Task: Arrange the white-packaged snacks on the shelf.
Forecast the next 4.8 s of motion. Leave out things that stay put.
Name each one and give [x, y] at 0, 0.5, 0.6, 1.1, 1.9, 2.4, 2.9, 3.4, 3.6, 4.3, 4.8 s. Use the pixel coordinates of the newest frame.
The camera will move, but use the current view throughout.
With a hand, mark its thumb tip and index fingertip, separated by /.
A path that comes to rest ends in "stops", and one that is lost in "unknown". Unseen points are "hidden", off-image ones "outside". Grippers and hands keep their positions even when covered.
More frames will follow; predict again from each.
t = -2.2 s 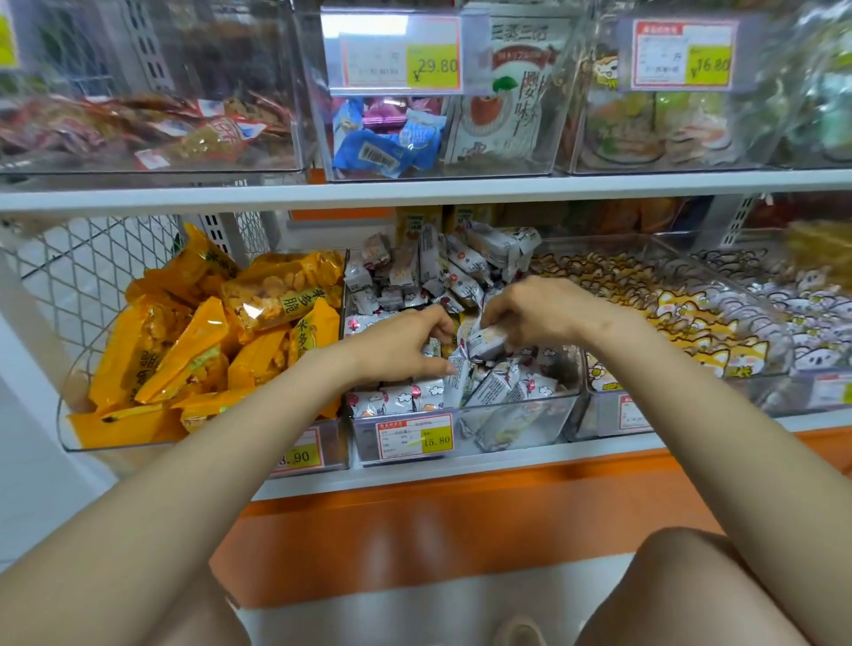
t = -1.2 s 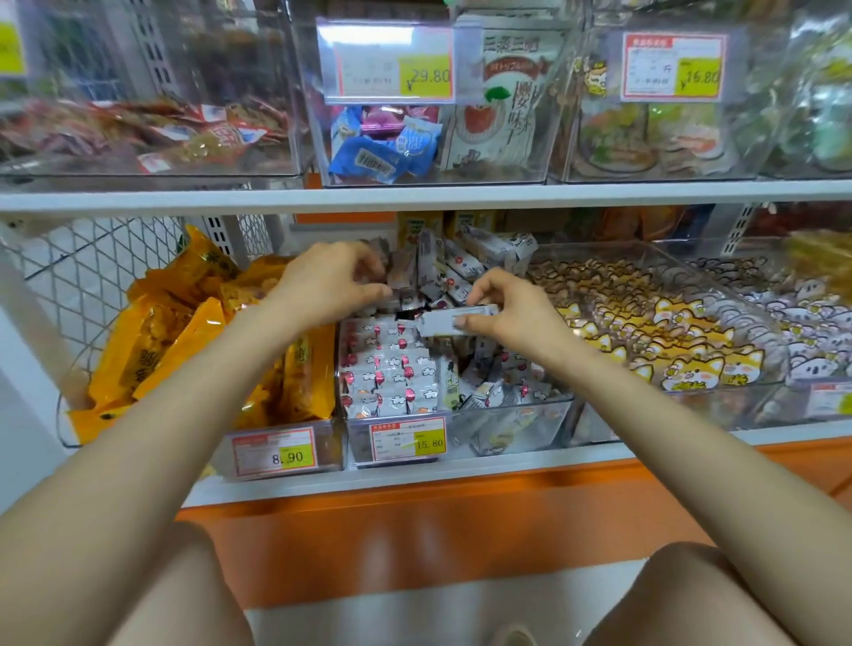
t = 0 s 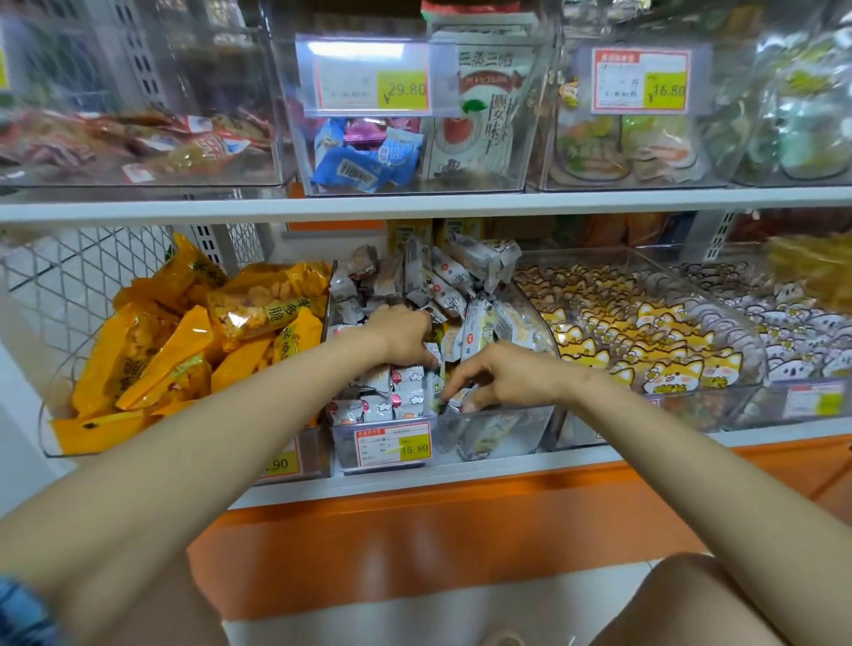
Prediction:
white snack packet: [433, 380] [440, 394] [442, 396] [446, 399] stops
white snack packet: hidden hidden hidden hidden [355, 328] [360, 297] [432, 338] [434, 362] [437, 369] hidden hidden
white snack packet: [477, 326] [477, 326] [477, 326] [477, 326] [477, 326] [477, 326] [477, 326] [477, 326] [477, 326] [459, 319] [419, 333]
left hand: [441, 360]/[425, 329] [439, 346]/[428, 340] [444, 344]/[432, 339] [436, 363]/[437, 351] [351, 343]/[362, 315] [338, 301]/[343, 277] [422, 350]/[446, 333] [430, 360]/[430, 357] [449, 359]/[421, 367] [439, 403]/[437, 347] [437, 382]/[423, 323]
right hand: [459, 405]/[441, 395] [440, 400]/[443, 397] [442, 388]/[441, 386] [440, 384]/[430, 365] [434, 373]/[438, 391] [432, 378]/[432, 384] [455, 383]/[443, 380] [510, 397]/[489, 381] [506, 394]/[499, 387] [472, 284]/[479, 284] [422, 325]/[425, 318]

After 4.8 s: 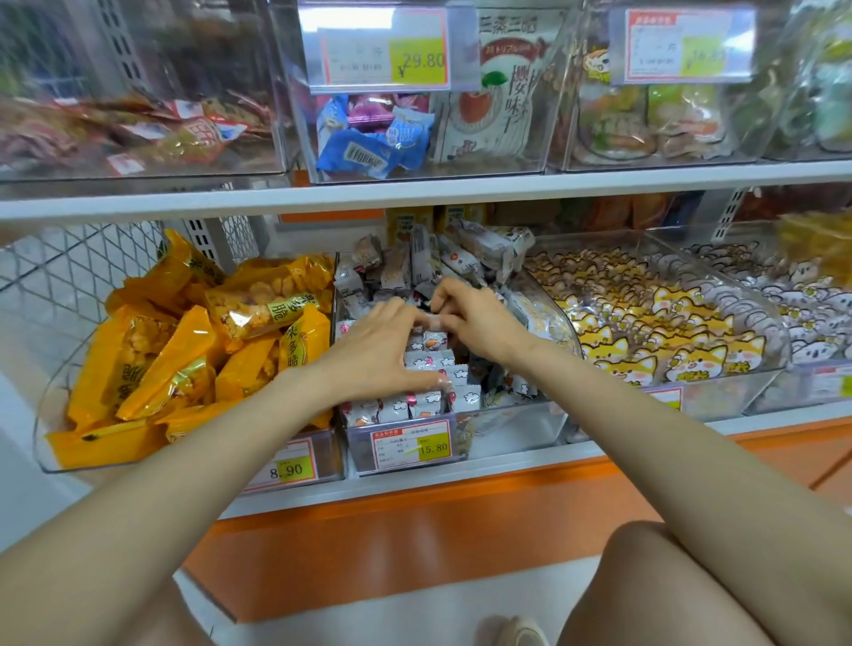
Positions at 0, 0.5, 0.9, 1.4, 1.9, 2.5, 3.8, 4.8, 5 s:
yellow snack bag: hidden hidden hidden hidden [454, 306] [459, 328] [538, 279] [239, 276] [242, 312]
left hand: [454, 378]/[436, 316] [455, 369]/[441, 322] [454, 341]/[439, 329] [458, 326]/[455, 291] [453, 329]/[444, 302] [452, 330]/[444, 293] [452, 322]/[450, 296] [252, 280]/[205, 253] [240, 327]/[192, 311]
right hand: [433, 318]/[436, 311] [464, 315]/[459, 315] [453, 315]/[455, 289] [464, 302]/[462, 292] [460, 299]/[466, 293] [479, 329]/[481, 328] [598, 247]/[599, 247] [450, 281]/[453, 254] [417, 285]/[425, 235]

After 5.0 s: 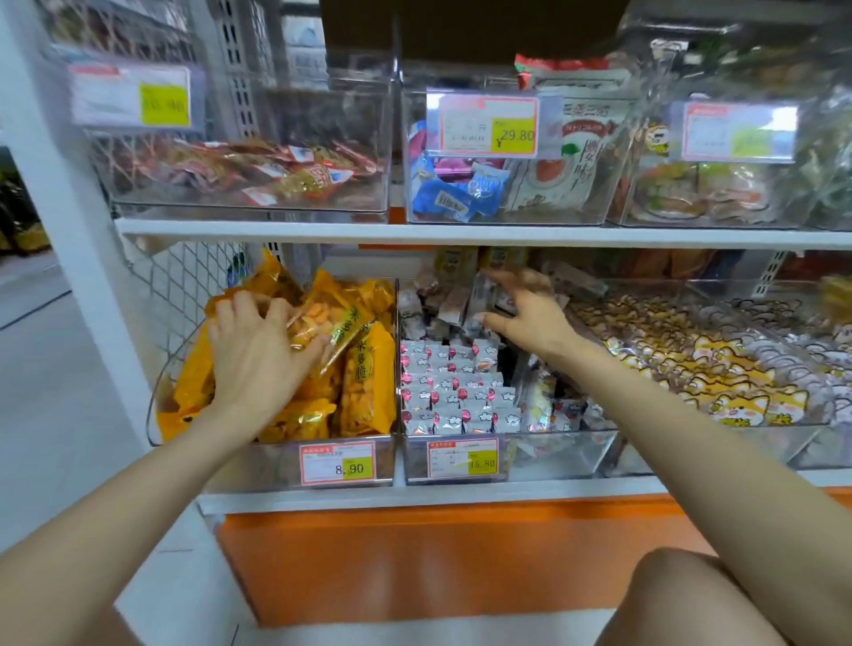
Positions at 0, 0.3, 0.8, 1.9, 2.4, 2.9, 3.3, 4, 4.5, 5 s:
white snack packet: [578, 280] [578, 280] [578, 280] [578, 280] [578, 280] [578, 280] [578, 280] [568, 280] [518, 288] hidden
left hand: [321, 337]/[282, 319] [342, 328]/[308, 296] [459, 334]/[475, 295] [437, 293]/[439, 264] [430, 285]/[422, 271] [423, 274]/[411, 265] [448, 288]/[429, 281] [504, 321]/[497, 300] [532, 354]/[521, 318] [540, 378]/[544, 343]
right hand: [474, 314]/[482, 270] [446, 332]/[445, 285] [512, 345]/[501, 312] [470, 338]/[467, 305] [480, 335]/[451, 289] [482, 332]/[459, 318] [489, 292]/[475, 292] [583, 298]/[584, 277] [512, 288]/[511, 283] [553, 322]/[566, 311]

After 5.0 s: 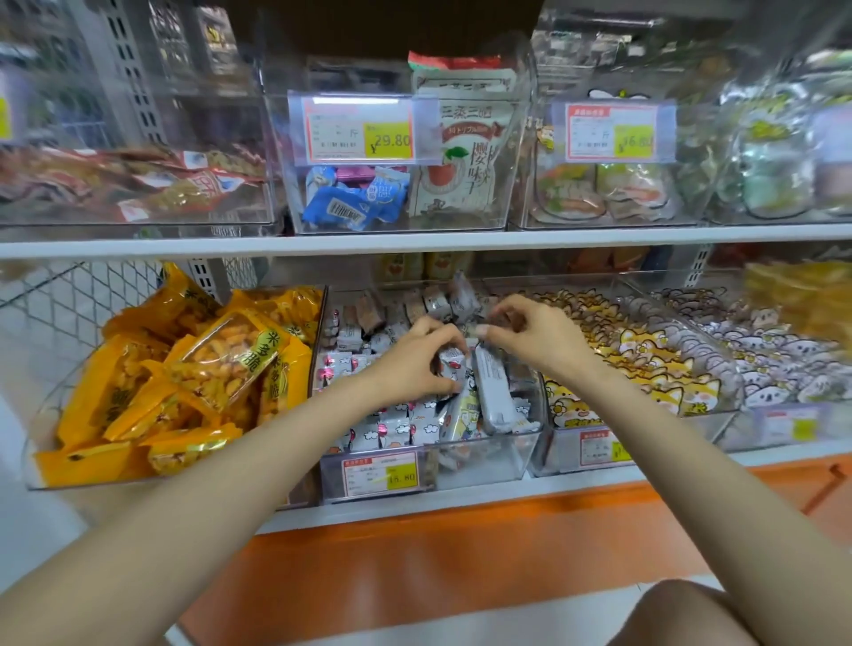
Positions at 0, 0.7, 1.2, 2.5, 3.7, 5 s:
white snack packet: [451, 362] [397, 318] hidden hidden hidden hidden
white snack packet: [461, 413] [461, 413] [461, 413] [461, 413] [460, 409] [370, 372]
left hand: [462, 384]/[467, 347] [404, 323]/[404, 294] [387, 332]/[375, 292] [428, 337]/[427, 327] [395, 346]/[413, 340] [369, 380]/[354, 348]
right hand: [472, 327]/[489, 314] [467, 400]/[486, 316] [452, 314]/[462, 309] [474, 386]/[451, 360] [465, 398]/[454, 366] [448, 368]/[441, 342]

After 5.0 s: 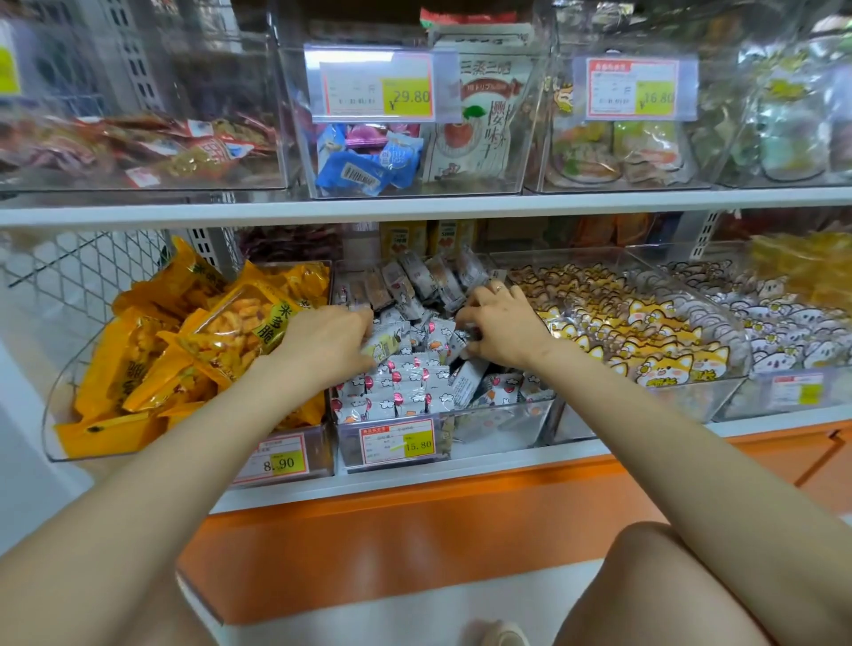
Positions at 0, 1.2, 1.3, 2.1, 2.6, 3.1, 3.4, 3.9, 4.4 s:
white snack packet: [383, 342] hidden hidden [364, 353] stops
white snack packet: hidden [468, 320] [476, 298] [359, 313] [330, 329] [330, 329] [330, 329] hidden hidden
white snack packet: [466, 382] [466, 382] [466, 382] [466, 382] [466, 382] [469, 379] [476, 356] [482, 329] [488, 275]
left hand: [383, 351]/[366, 320] [442, 376]/[436, 323] [446, 361]/[438, 304] [374, 313]/[350, 297] [440, 359]/[434, 308] [429, 335]/[422, 318] [434, 333]/[430, 317] [421, 291]/[403, 270] [359, 278]/[330, 292]
right hand: [460, 340]/[452, 314] [467, 308]/[488, 311] [482, 287]/[499, 296] [452, 352]/[444, 324] [424, 337]/[428, 322] [466, 382]/[454, 358] [466, 359]/[449, 333] [478, 329]/[488, 288] [481, 282]/[499, 270]

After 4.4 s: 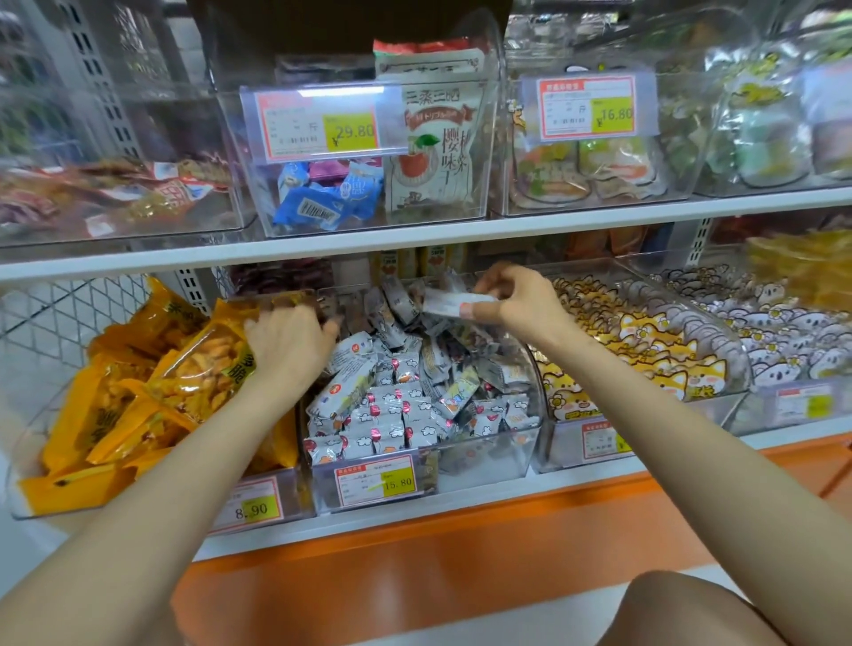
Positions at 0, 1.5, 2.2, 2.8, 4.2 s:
white snack packet: hidden [421, 349] [374, 384] hidden hidden
left hand: [335, 308]/[307, 324] [370, 353]/[368, 322] [400, 397]/[394, 371] [418, 408]/[417, 389] [415, 404]/[423, 386]
right hand: [458, 307]/[476, 293] [419, 354]/[430, 338] [443, 357]/[437, 350] [459, 388]/[432, 394] [440, 429]/[461, 410]

